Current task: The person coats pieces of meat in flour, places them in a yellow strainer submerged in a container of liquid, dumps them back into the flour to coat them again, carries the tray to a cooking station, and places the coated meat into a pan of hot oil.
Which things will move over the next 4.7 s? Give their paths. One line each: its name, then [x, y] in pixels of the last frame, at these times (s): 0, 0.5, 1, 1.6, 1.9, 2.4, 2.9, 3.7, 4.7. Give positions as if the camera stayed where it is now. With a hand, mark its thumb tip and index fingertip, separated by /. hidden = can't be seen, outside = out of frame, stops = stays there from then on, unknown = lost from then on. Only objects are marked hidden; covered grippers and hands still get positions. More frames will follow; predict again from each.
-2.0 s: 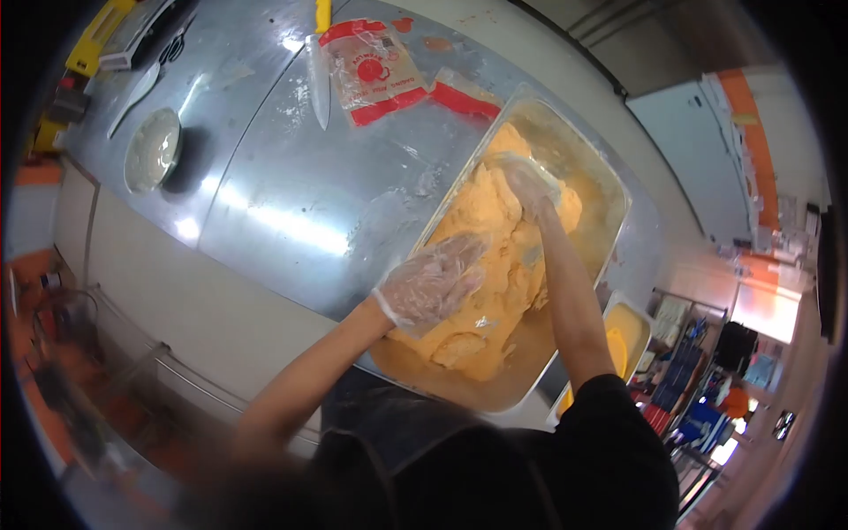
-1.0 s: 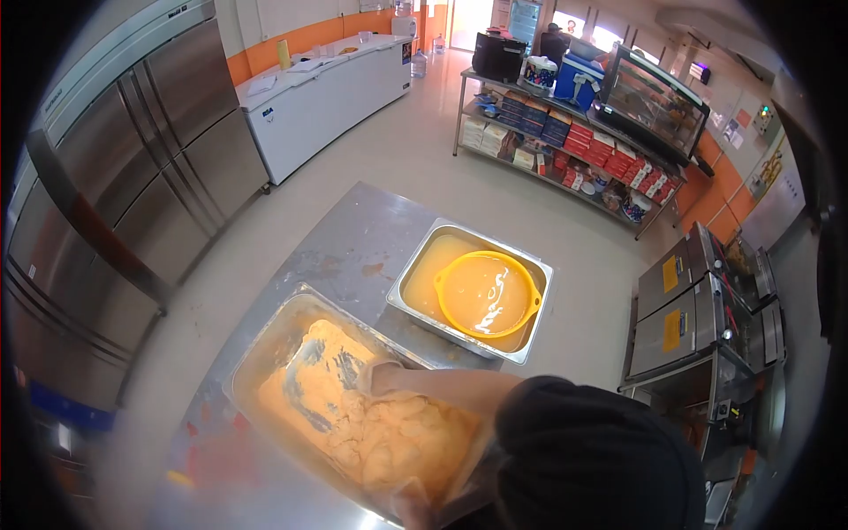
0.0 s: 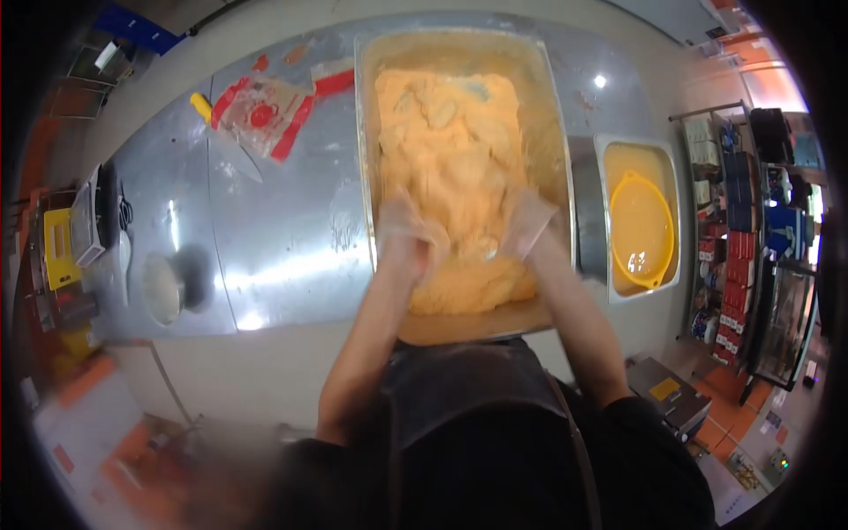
flour-coated meat pieces: [453, 172] [448, 147] [445, 145] [450, 130] [451, 135] [463, 160] [487, 238] [462, 212] [450, 156]
left hand: [406, 190]/[429, 186] [428, 196]/[449, 198] [456, 278]/[462, 282] [440, 216]/[435, 191] [432, 219]/[425, 185] [426, 213]/[414, 182] [425, 212]/[413, 178] [386, 187]/[414, 187] [442, 243]/[455, 243]
right hand: [517, 183]/[490, 182] [466, 195]/[455, 186] [498, 261]/[491, 264] [488, 76]/[491, 75] [456, 107]/[463, 104] [435, 89]/[434, 79] [465, 168]/[461, 154] [513, 184]/[490, 186] [482, 237]/[473, 234]

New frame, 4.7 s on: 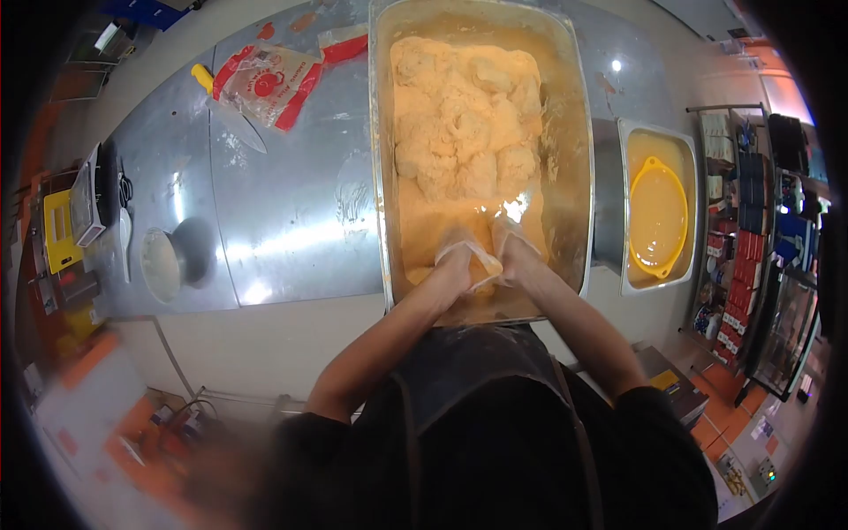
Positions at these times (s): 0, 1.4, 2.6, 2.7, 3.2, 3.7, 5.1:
flour-coated meat pieces: [466, 130] [459, 97] [483, 167] [477, 171] [479, 192] [467, 120] [465, 117]
left hand: [454, 221]/[467, 220] [422, 151]/[423, 128] [436, 245]/[413, 219] [442, 260]/[417, 242] [410, 159]/[435, 154] [414, 110]/[434, 104] [414, 142]/[435, 149]
right hand: [497, 216]/[488, 212] [496, 54]/[495, 46] [515, 74]/[514, 65] [517, 99]/[518, 96] [534, 145]/[509, 145] [478, 112]/[472, 105] [532, 143]/[506, 140]

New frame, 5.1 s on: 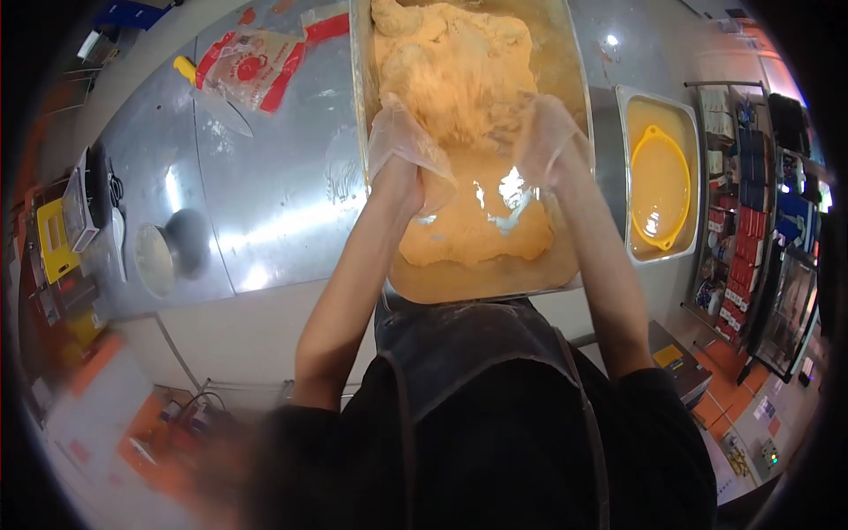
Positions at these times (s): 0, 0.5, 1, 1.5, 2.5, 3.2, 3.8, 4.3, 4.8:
flour-coated meat pieces: [453, 82] [443, 59] [443, 59] [443, 59] [441, 66] [454, 97] [480, 171] [476, 176] [473, 183]
left hand: [400, 111]/[424, 118] [515, 180]/[505, 203] [474, 151]/[464, 136] [468, 149]/[472, 156] [446, 188]/[455, 170] [435, 178]/[415, 142] [421, 170]/[408, 136] [431, 232]/[425, 228] [424, 173]/[450, 170]
right hand: [526, 108]/[499, 106] [492, 154]/[515, 124] [551, 117]/[498, 105] [547, 144]/[508, 129] [492, 25]/[490, 21] [435, 32]/[424, 27] [433, 129]/[431, 126] [509, 128]/[511, 119] [512, 151]/[490, 156]

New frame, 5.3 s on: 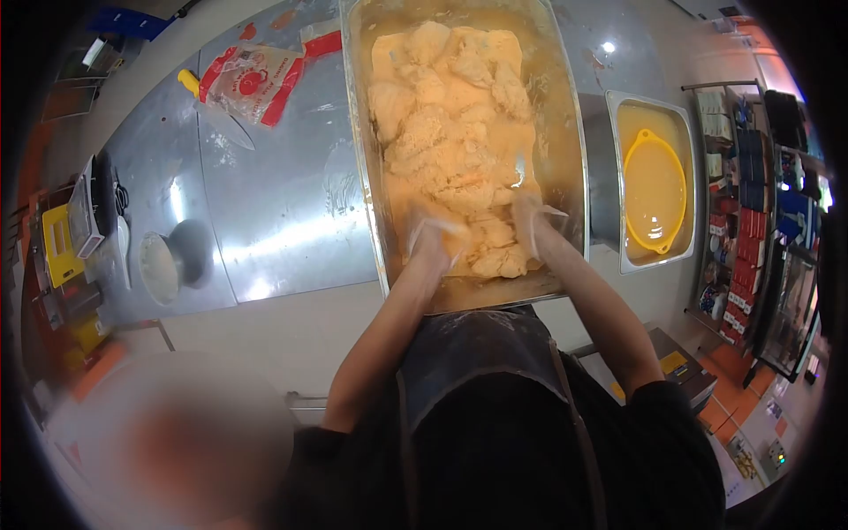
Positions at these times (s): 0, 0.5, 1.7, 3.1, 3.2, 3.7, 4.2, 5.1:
flour-coated meat pieces: [453, 143] [451, 111] [442, 82] [483, 184] [480, 187] [461, 181] [449, 114] [454, 98]
left hand: [427, 194]/[444, 191] [420, 204]/[439, 204] [437, 206]/[448, 182] [419, 222]/[416, 226] [413, 226]/[424, 233] [397, 159]/[426, 147] [403, 113]/[421, 112] [401, 182]/[421, 169]
right hand: [511, 188]/[499, 190] [521, 185]/[507, 189] [496, 37]/[496, 33] [500, 78]/[496, 66] [495, 107]/[495, 95] [500, 133]/[486, 143] [492, 121]/[475, 118] [523, 153]/[497, 152]

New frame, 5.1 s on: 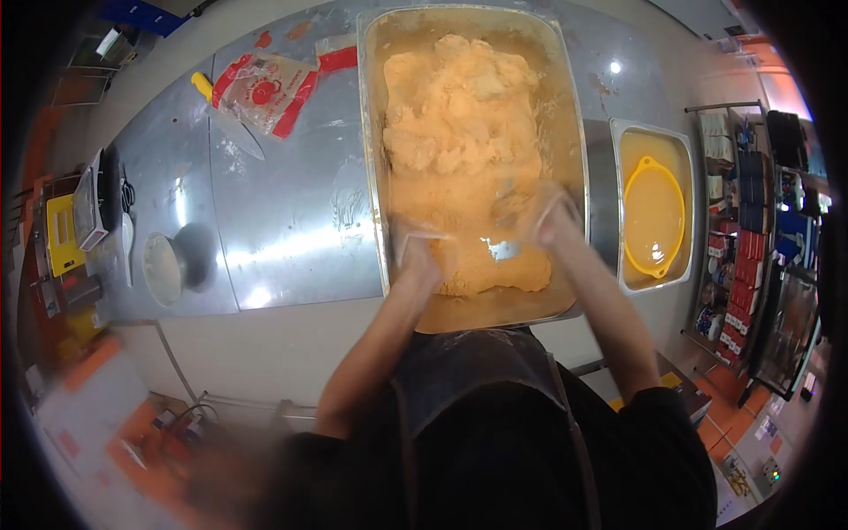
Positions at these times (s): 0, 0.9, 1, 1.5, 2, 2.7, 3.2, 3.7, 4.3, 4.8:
flour-coated meat pieces: [464, 122] [452, 118] [466, 138] [471, 194] [472, 217] [468, 196] [453, 144] [449, 111] [454, 114] [459, 121]
left hand: [409, 203]/[428, 191] [432, 187]/[436, 165] [428, 185]/[431, 165] [424, 188]/[424, 154] [438, 275]/[417, 247] [434, 244]/[446, 244] [403, 211]/[430, 209] [403, 145]/[423, 135] [440, 189]/[450, 181] [429, 222]/[438, 193]
right hand: [527, 178]/[502, 176] [493, 94]/[488, 85] [496, 104]/[490, 92] [419, 120]/[416, 122] [516, 153]/[515, 143] [531, 194]/[523, 197] [539, 171]/[511, 169] [499, 142]/[496, 128] [532, 174]/[520, 180] [469, 87]/[474, 83]

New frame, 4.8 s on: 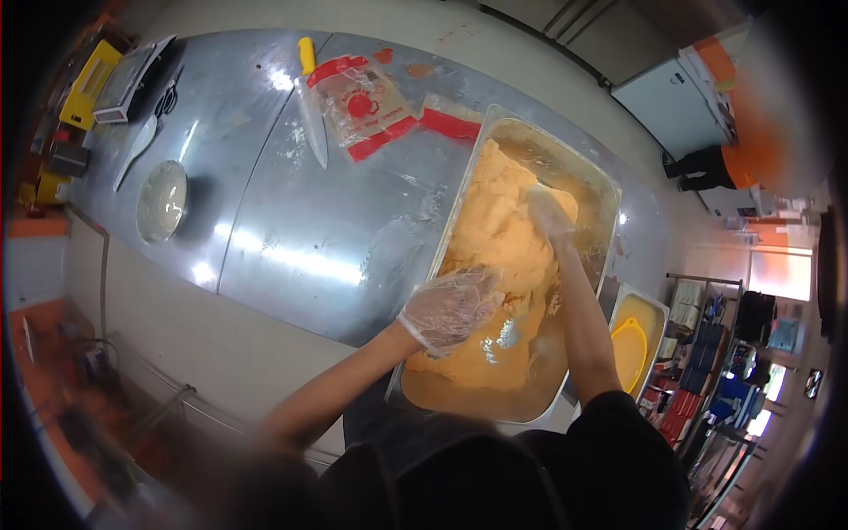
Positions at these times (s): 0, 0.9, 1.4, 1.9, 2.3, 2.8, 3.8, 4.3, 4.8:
flour-coated meat pieces: [504, 232] [486, 334] [493, 328] [506, 303] [509, 271] [508, 263] [522, 230] [503, 247] [498, 278]
left hand: [476, 318]/[494, 298] [477, 314]/[493, 285] [445, 318]/[448, 320] [461, 295]/[476, 301] [473, 305]/[480, 314] [454, 273]/[471, 269] [484, 296]/[492, 278] [484, 312]/[495, 292] [483, 302]/[494, 281]
right hand: [527, 208]/[532, 206] [492, 275]/[489, 263] [539, 277]/[529, 277] [554, 304]/[541, 297] [531, 311]/[519, 305] [523, 304]/[513, 294] [581, 238]/[576, 235] [540, 235]/[533, 230] [474, 212]/[469, 206]

